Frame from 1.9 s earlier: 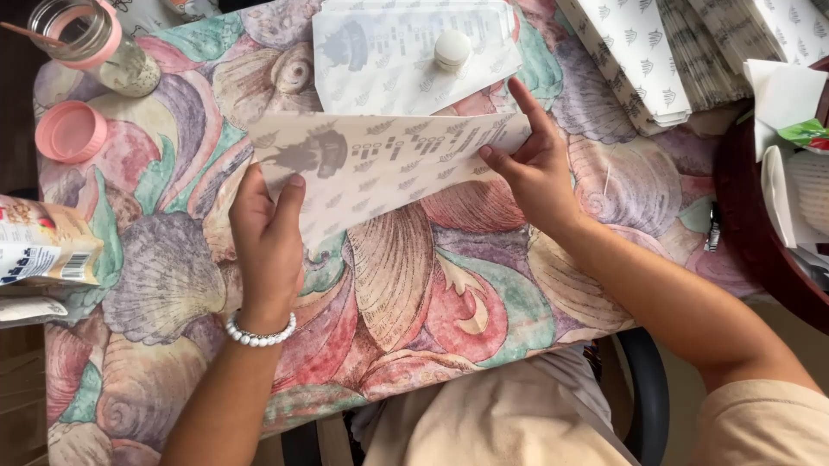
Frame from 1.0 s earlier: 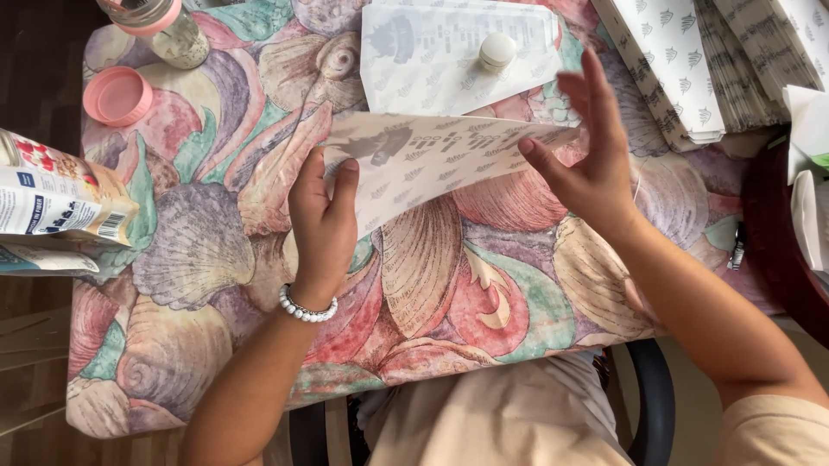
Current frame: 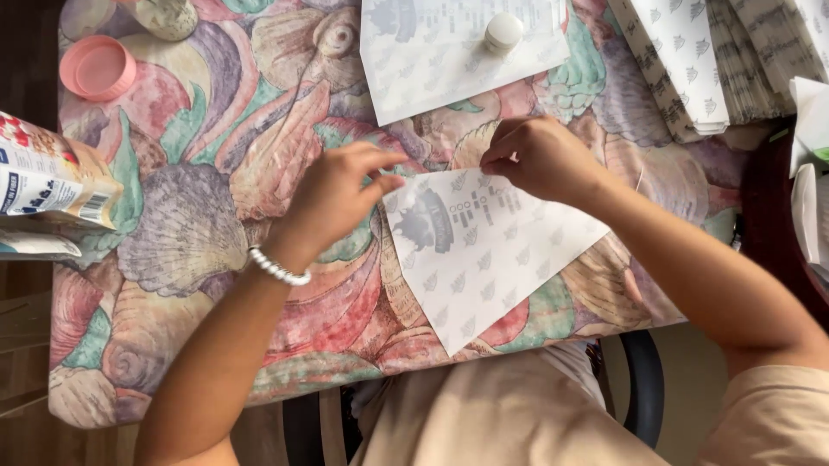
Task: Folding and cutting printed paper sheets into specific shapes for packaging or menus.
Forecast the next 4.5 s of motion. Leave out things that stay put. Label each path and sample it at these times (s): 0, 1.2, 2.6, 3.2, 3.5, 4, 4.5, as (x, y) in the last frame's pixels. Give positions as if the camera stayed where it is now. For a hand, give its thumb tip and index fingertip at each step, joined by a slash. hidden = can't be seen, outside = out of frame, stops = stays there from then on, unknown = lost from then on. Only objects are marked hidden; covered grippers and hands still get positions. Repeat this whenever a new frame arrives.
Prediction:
left hand: (399, 181)/(404, 166) (410, 178)/(415, 183) (424, 208)/(447, 174) (428, 212)/(458, 179) (443, 210)/(470, 171) (444, 210)/(473, 174) (451, 207)/(487, 172)
right hand: (487, 169)/(481, 162) (496, 182)/(481, 181) (540, 177)/(524, 181) (540, 184)/(520, 185) (573, 180)/(527, 167) (557, 179)/(509, 170) (571, 188)/(544, 178)

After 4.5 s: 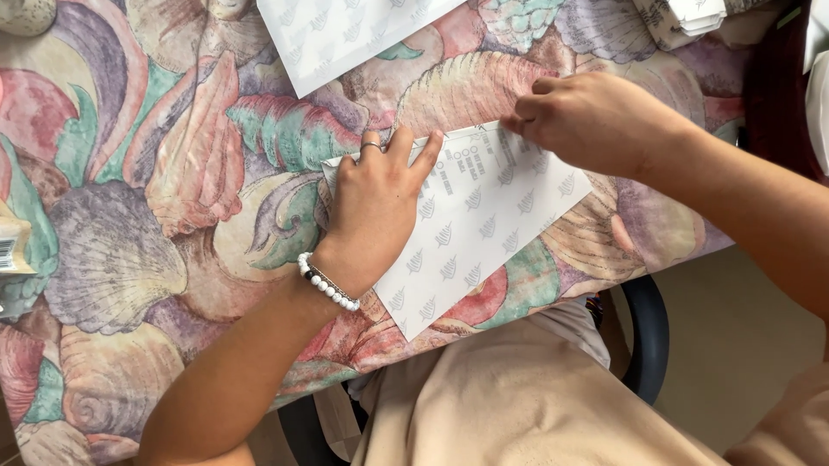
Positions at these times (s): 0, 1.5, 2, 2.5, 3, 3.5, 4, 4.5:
left hand: (402, 179)/(435, 132) (387, 192)/(407, 141) (384, 181)/(415, 141) (379, 187)/(412, 132) (381, 182)/(410, 130) (373, 183)/(411, 117) (387, 175)/(418, 120) (409, 180)/(432, 136)
right hand: (538, 131)/(506, 125) (548, 124)/(513, 128) (624, 11)/(583, 24) outside outside outside outside (465, 76)/(461, 84)

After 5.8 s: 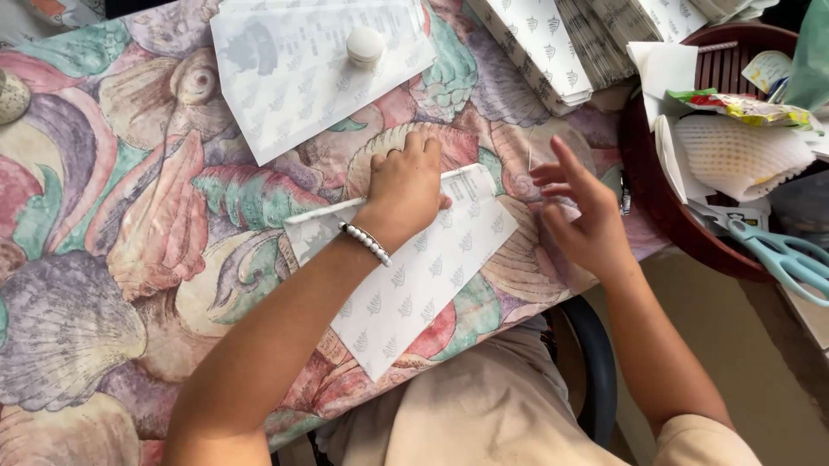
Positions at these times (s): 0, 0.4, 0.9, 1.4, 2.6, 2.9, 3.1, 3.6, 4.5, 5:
printed paper sheet: (399, 265) (406, 266) (483, 136) (351, 213) (406, 216) (420, 227) (418, 234) (424, 233) (424, 228) (434, 236)
left hand: (446, 203)/(431, 155) (445, 201)/(430, 175) (431, 139)/(432, 128) (170, 366)/(211, 188) (300, 240)/(307, 233) (333, 293)/(346, 279) (346, 304)/(356, 293) (337, 302)/(346, 292) (359, 302)/(344, 267) (353, 302)/(347, 277)
right hand: (549, 204)/(558, 140) (512, 206)/(542, 143) (501, 170)/(514, 120) (458, 209)/(436, 144) (389, 325)/(384, 305) (382, 333)/(374, 305) (389, 336)/(383, 309) (386, 321)/(380, 306) (394, 319)/(389, 307) (408, 321)/(390, 306)

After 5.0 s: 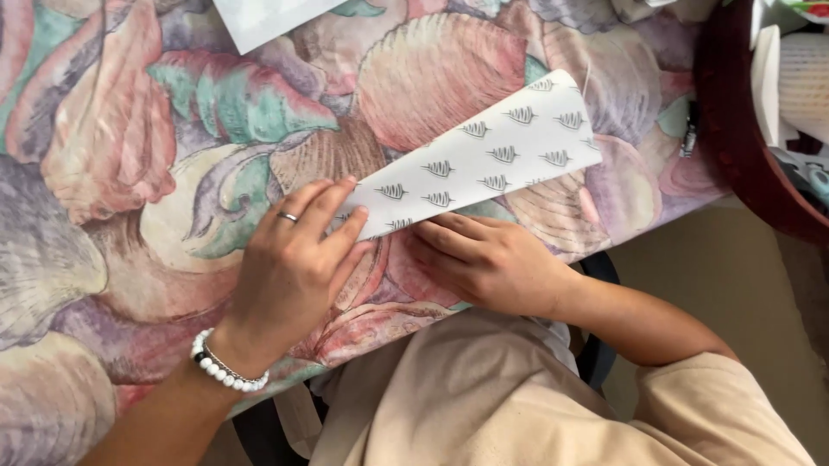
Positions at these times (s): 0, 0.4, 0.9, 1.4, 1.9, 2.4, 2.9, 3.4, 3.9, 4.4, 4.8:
left hand: (368, 237)/(362, 208) (360, 239)/(362, 218) (347, 238)/(363, 234) (350, 237)/(364, 236) (341, 226)/(364, 204) (360, 238)/(389, 206) (349, 238)/(392, 200) (352, 237)/(393, 197) (355, 237)/(394, 198) (371, 230)/(389, 204) (369, 233)/(385, 222)
right hand: (434, 264)/(412, 245) (437, 271)/(414, 251) (441, 216)/(426, 212) (455, 211)/(448, 206) (455, 212)/(453, 209) (427, 224)/(421, 221) (443, 218)/(432, 210) (473, 209)/(461, 201) (496, 197)/(486, 191) (452, 216)/(441, 209) (463, 209)/(456, 203)

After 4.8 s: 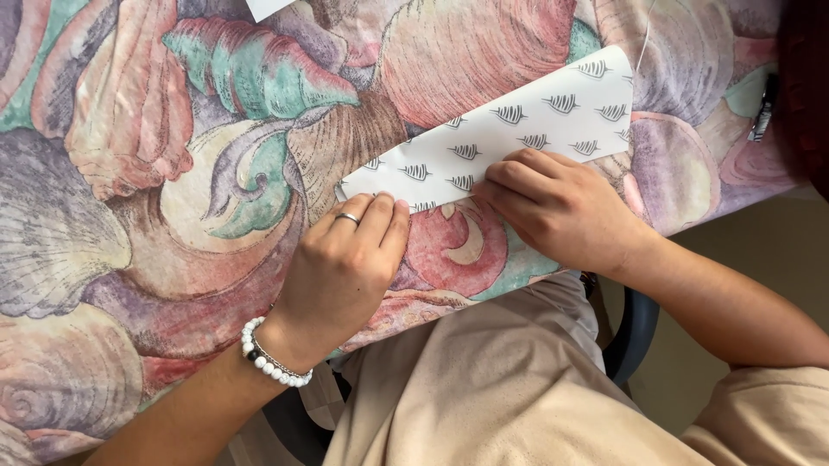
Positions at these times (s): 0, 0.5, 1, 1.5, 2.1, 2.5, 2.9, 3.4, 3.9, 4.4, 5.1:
left hand: (385, 218)/(402, 206) (386, 214)/(400, 213) (381, 222)/(400, 210) (384, 219)/(404, 204) (371, 224)/(444, 192) (388, 219)/(444, 195) (364, 223)/(431, 197) (385, 224)/(461, 177) (387, 219)/(460, 183) (413, 210)/(458, 181) (398, 216)/(482, 186)
right hand: (487, 195)/(480, 188) (490, 192)/(484, 186) (503, 190)/(504, 182) (425, 164)/(414, 132) (510, 162)/(530, 167) (565, 170)/(563, 166) (566, 166)/(569, 168) (536, 184)/(512, 176) (548, 179)/(537, 174) (455, 171)/(436, 117) (537, 144)/(543, 109)

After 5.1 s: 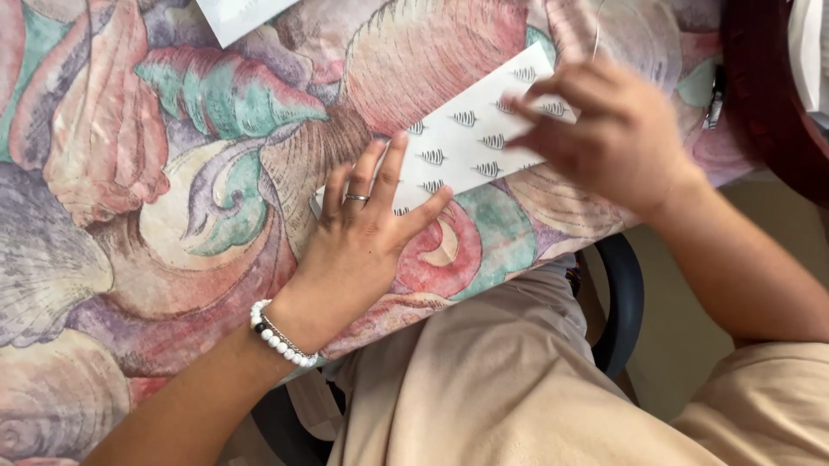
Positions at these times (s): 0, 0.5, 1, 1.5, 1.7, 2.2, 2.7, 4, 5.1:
printed paper sheet: (456, 142) (457, 136) (451, 147) (475, 148) (482, 153) outside outside outside outside
printed paper sheet: (240, 16) (240, 16) (240, 16) (240, 16) (240, 16) (240, 16) (240, 16) outside outside
left hand: (373, 225)/(451, 190) (363, 231)/(388, 189) (347, 244)/(382, 194) (393, 204)/(391, 158) (407, 169)/(390, 133) (440, 62)/(418, 77) outside outside outside
right hand: (499, 146)/(501, 113) (545, 164)/(539, 161) (402, 195)/(381, 140) (522, 76)/(519, 58) (556, 96)/(561, 32) (564, 41)/(559, 11) outside outside outside

